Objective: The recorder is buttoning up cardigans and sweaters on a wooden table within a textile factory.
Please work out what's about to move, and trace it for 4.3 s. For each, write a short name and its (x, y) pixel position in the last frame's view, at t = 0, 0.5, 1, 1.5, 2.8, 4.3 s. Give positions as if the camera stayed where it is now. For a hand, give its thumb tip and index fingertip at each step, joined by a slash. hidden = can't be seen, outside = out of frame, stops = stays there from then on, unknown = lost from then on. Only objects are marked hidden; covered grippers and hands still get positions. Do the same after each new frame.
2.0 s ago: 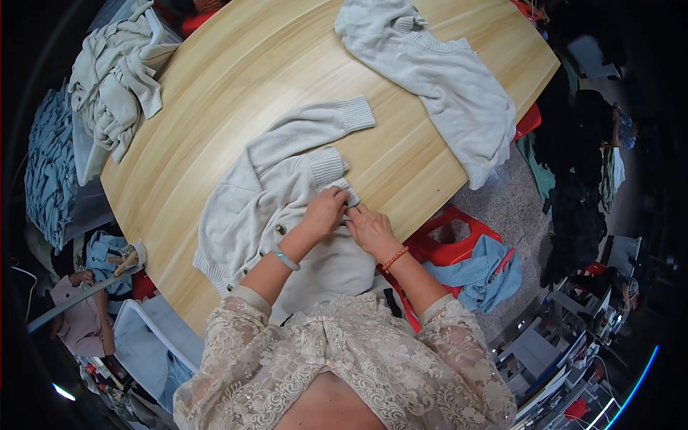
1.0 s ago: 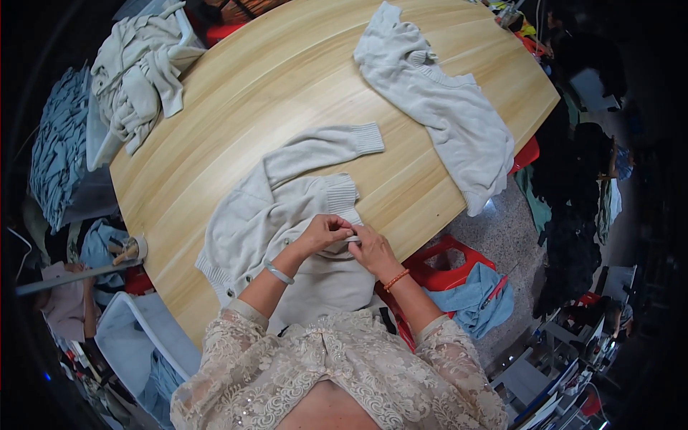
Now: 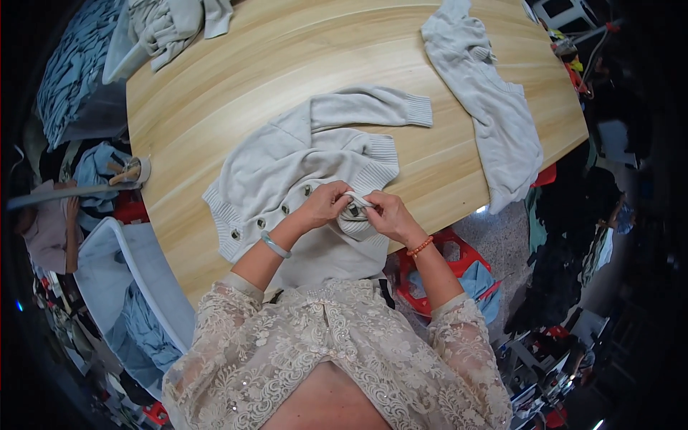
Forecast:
cream buttoned cardigan: (310, 188) (301, 198) (296, 188) (250, 213) hidden hidden
left hand: (349, 198)/(351, 196) (258, 237)/(238, 215) (283, 259)/(259, 211) (245, 218)/(255, 204) (248, 293)/(255, 286) (174, 365)/(175, 363)
right hand: (369, 209)/(363, 204) (375, 180)/(389, 159) (292, 231)/(285, 200) (278, 246)/(272, 178) (204, 174)/(201, 165) (131, 315)/(131, 302)

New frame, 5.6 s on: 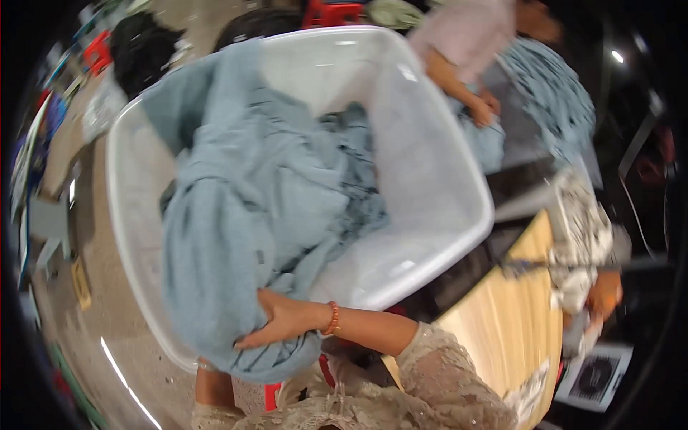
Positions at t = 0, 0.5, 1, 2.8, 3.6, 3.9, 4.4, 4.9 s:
blue cardigan with dark buttons: (242, 236) (448, 364) (505, 394) (523, 406) (530, 415) (535, 422) (501, 405) (569, 398)
bunch of blue knit cardigans: (258, 204) (515, 356) (525, 366) (558, 403) stops
left hand: (249, 296)/(250, 286) (456, 374)/(448, 353) (494, 423)/(504, 402) (547, 385)/(539, 374) (533, 408)/(530, 377) (496, 410)/(494, 374) (516, 425)/(515, 397) (527, 359)/(543, 348)
right hand: (243, 347)/(225, 306) outside (521, 410)/(524, 401) (520, 396)/(523, 389) (517, 421)/(522, 414) outside/(540, 429) (467, 410)/(484, 393) (560, 423)/(566, 422)

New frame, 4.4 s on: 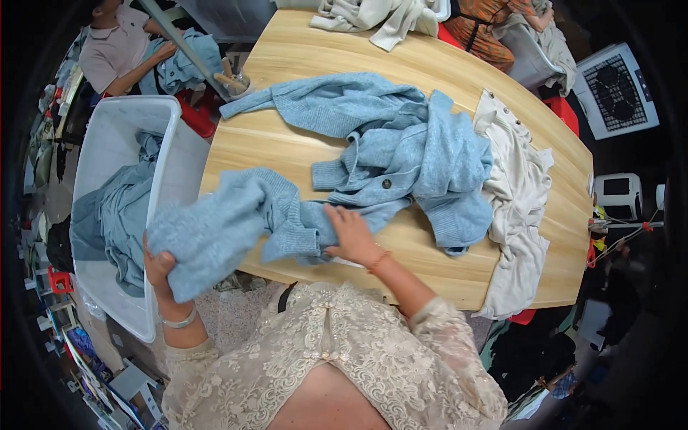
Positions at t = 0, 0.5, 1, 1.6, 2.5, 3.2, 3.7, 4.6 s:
blue cardigan with dark buttons: (269, 220) (356, 108) (334, 191) (336, 193) (482, 165) (569, 212) (325, 203) (320, 204)
left hand: (157, 250)/(161, 219) (131, 188)/(124, 172) (239, 200)/(236, 186) (346, 203)/(352, 187) outside unknown
right hand: (333, 243)/(335, 208) (549, 165)/(559, 155) (437, 239)/(442, 227) (433, 221)/(428, 207) (579, 243)/(582, 231) unknown

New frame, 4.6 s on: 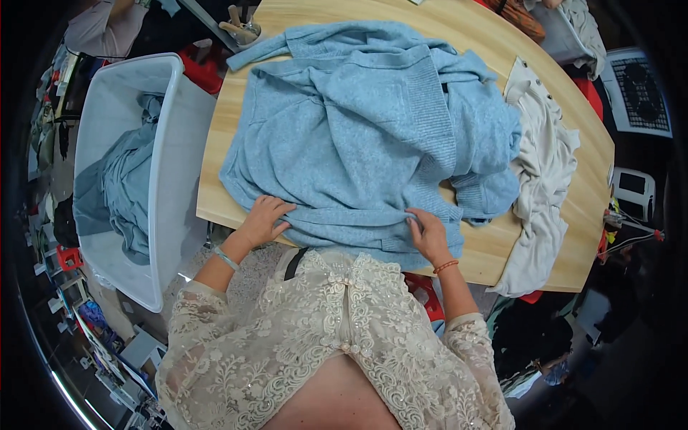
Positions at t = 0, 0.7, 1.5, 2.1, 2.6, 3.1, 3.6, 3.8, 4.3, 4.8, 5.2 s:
blue cardigan with dark buttons: (339, 161) (342, 152) (344, 137) (351, 135) (348, 171) (348, 174) (338, 163) (338, 163) (344, 159) (334, 160) (345, 165)
left hand: (286, 225)/(294, 210) (312, 220)/(316, 208) (269, 92)/(269, 74) (235, 122)/(238, 110) (277, 200)/(274, 191) (296, 193)/(294, 188) (301, 203)/(300, 198) (307, 204)/(305, 198) (341, 172)/(340, 171) (331, 194)/(334, 188) (317, 190)/(318, 188)
right hand: (409, 225)/(409, 214) (437, 199)/(427, 191) (442, 71)/(451, 61) (497, 117)/(490, 107) (442, 203)/(449, 195) (458, 211)/(464, 204) (318, 204)/(315, 197) (326, 207)/(326, 204) (337, 197)/(338, 195) (333, 198)/(334, 184) (333, 197)/(326, 192)

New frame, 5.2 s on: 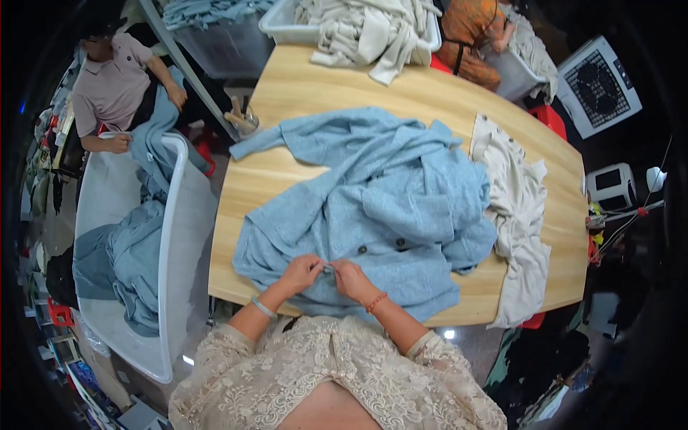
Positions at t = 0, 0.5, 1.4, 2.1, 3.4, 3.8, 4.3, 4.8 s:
blue cardigan with dark buttons: (344, 242) (344, 248) (359, 236) (355, 246) (356, 247) (361, 246) (357, 240) (352, 245)
left hand: (322, 267)/(322, 265) (310, 264)/(313, 262) (354, 255)/(352, 250) (352, 270)/(355, 265) (386, 268)/(392, 261) (388, 269)/(385, 268) (386, 270)/(385, 270) (382, 270)/(383, 269)
right hand: (336, 271)/(330, 268) (343, 277)/(342, 274) (362, 272)/(364, 269) (365, 276)/(362, 268) (390, 283)/(392, 281) (395, 280)/(394, 275) (392, 281)/(396, 270) (389, 279)/(389, 264)

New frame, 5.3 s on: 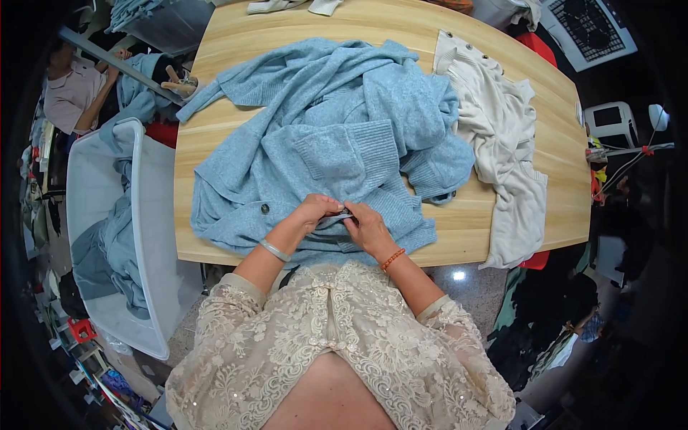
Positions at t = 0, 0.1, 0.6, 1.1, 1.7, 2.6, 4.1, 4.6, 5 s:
blue cardigan with dark buttons: (306, 185) (307, 185) (308, 187) (308, 188) (311, 189) (314, 186) (306, 193) (302, 192) (269, 212)
left hand: (342, 205)/(341, 206) (342, 208)/(341, 207) (336, 211)/(337, 209) (335, 206)/(337, 205) (332, 211)/(333, 210) (374, 201)/(374, 199) (377, 212)/(376, 211) (288, 201)/(282, 189) (230, 221)/(228, 218)
right hand: (348, 221)/(347, 202) (347, 221)/(346, 204) (354, 219)/(347, 212) (350, 220)/(344, 216) (350, 224)/(353, 223) (383, 226)/(386, 223) (392, 221)/(386, 213) (387, 194)/(394, 175) (344, 218)/(343, 207)

